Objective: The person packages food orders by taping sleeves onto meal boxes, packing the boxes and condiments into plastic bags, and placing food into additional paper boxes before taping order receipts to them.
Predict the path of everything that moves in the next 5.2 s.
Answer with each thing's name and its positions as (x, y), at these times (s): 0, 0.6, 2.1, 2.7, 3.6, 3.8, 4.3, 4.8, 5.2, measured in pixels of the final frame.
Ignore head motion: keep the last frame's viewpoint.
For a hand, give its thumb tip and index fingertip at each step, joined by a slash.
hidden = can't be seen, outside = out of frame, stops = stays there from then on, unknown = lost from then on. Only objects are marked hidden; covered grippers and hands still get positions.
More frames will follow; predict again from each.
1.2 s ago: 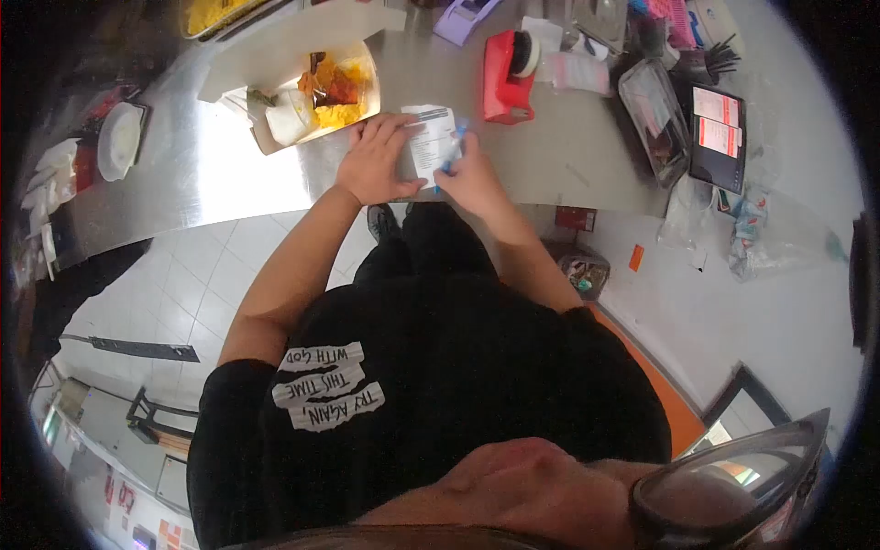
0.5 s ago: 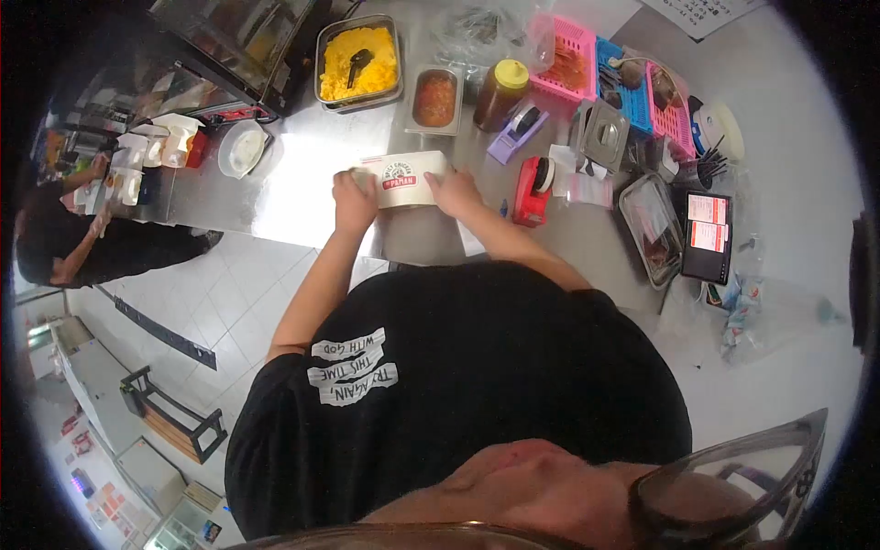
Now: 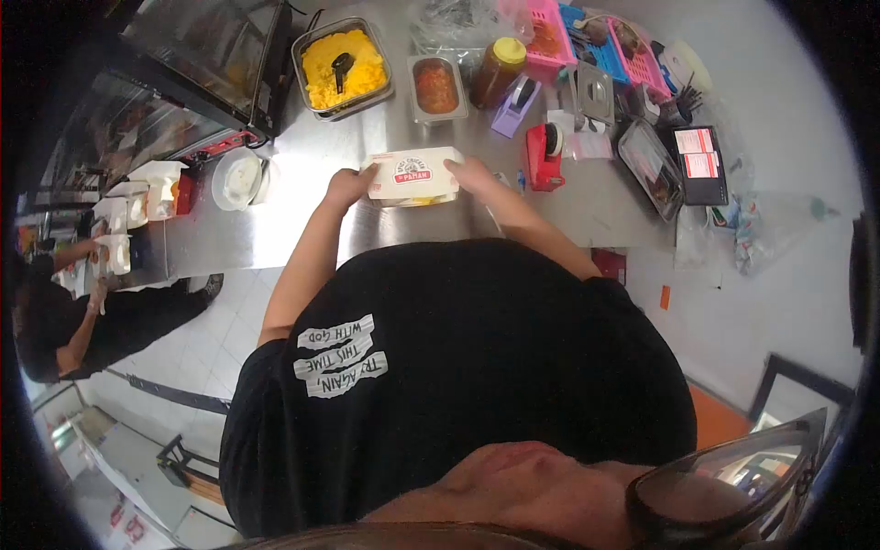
white and red printed meal box: (413, 175) (419, 182) (433, 164) (449, 151) (449, 151) (449, 151) (417, 158) (397, 157) (408, 177)
white order receipt: (502, 199) (502, 199) (502, 199) (501, 195) (427, 172) (424, 173) (418, 175) (417, 176) (409, 182)
left hand: (376, 171)/(362, 186) (407, 212)/(420, 175) (429, 204)/(437, 185) (492, 224)/(498, 207) (414, 183)/(415, 170) (414, 185)/(414, 171) (409, 191)/(402, 160) (410, 193)/(391, 157) (404, 199)/(395, 169)
right hand: (445, 163)/(450, 173) (437, 204)/(425, 173) (442, 197)/(445, 203) (556, 170)/(549, 171) (555, 194)/(561, 195) (555, 193)/(561, 195) (454, 181)/(457, 176) (403, 190)/(410, 181) (434, 207)/(413, 171)

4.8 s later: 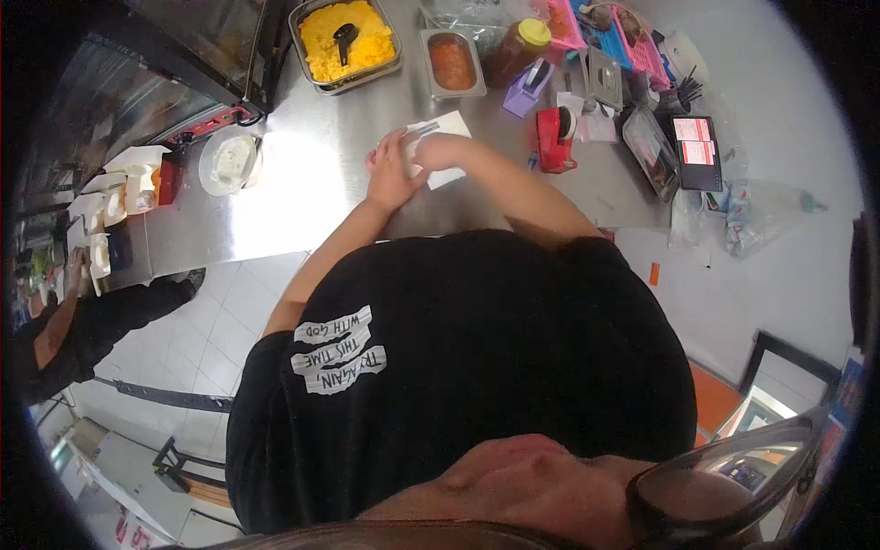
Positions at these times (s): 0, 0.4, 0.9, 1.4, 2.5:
white and red printed meal box: (440, 135) (453, 156) (613, 205) (595, 173) hidden
red and white paper box with fried chicken: (150, 184) (150, 184) (150, 184) (149, 192) (205, 233)
left hand: (428, 172)/(408, 133) (423, 178)/(414, 147) (289, 219)/(268, 208) (166, 203)/(151, 199) (111, 256)/(121, 241)
right hand: (418, 169)/(423, 159) (452, 187)/(431, 149) (605, 213)/(618, 193) (564, 196)/(580, 192) (206, 232)/(217, 239)

